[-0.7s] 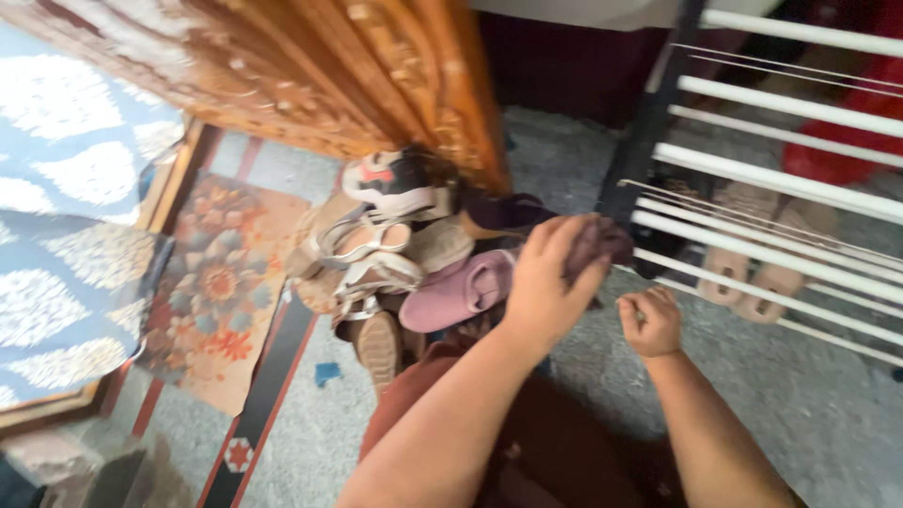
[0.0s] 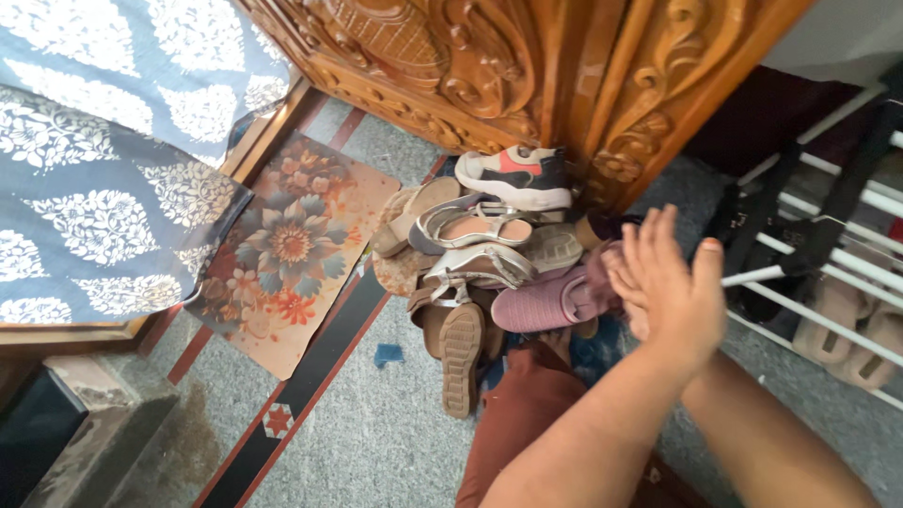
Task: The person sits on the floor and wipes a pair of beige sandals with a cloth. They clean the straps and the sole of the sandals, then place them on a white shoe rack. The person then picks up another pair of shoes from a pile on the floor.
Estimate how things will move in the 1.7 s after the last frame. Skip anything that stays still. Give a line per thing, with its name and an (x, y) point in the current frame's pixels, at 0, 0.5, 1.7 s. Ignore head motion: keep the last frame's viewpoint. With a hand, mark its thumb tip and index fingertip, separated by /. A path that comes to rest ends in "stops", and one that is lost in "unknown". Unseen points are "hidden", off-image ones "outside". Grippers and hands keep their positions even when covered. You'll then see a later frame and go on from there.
silver strappy sandal: (480, 265) (480, 269) outside
left hand: (712, 249)/(666, 212) (714, 252)/(685, 221) outside
right hand: (618, 259)/(623, 245) (520, 280)/(536, 273) outside

